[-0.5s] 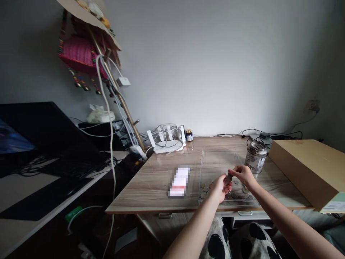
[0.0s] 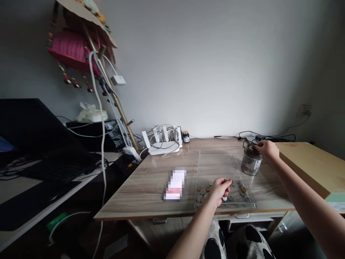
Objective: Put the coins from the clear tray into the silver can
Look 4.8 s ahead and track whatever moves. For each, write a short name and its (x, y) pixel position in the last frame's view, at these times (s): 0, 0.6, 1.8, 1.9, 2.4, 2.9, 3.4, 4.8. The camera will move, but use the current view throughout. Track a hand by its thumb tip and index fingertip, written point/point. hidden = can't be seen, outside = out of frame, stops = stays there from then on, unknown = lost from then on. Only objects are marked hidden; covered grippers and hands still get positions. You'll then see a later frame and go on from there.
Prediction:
handful of coins: (226, 189) (223, 185) (224, 184) (225, 184) (222, 181) (221, 179) stops
left hand: (232, 180)/(229, 185) (227, 174)/(226, 183) (227, 178)/(227, 178) (227, 179)/(227, 178) (221, 176)/(221, 174) (220, 179)/(221, 174) (224, 177)/(223, 173) (225, 178)/(224, 173)
right hand: (255, 144)/(259, 147) (226, 176)/(223, 176) (237, 161)/(235, 161) (247, 149)/(246, 148) (233, 176)/(232, 175) (252, 146)/(252, 146) (240, 162)/(237, 161) (227, 177)/(224, 177)

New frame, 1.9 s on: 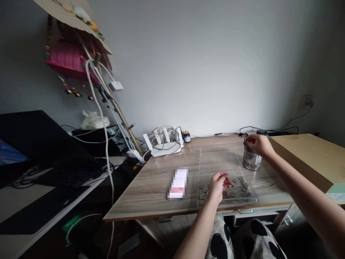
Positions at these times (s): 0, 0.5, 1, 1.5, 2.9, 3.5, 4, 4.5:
handful of coins: (225, 181) (222, 178) (222, 177) (224, 175) (223, 176) (223, 177) (223, 176) (221, 175)
small metal coin: hidden hidden hidden hidden (225, 173) (253, 142) (253, 142) hidden
left hand: (227, 176)/(227, 175) (221, 174)/(221, 172) (221, 177)/(221, 171) (224, 174)/(223, 170) (225, 175)/(224, 170) (222, 175)/(224, 171) (222, 176)/(224, 171) (216, 170)/(222, 170)
right hand: (246, 145)/(245, 145) (233, 173)/(232, 172) (251, 142)/(251, 142) (239, 159)/(237, 158) (227, 175)/(224, 175) (255, 142)/(254, 142) (255, 143)/(254, 143) (225, 181)/(223, 184)

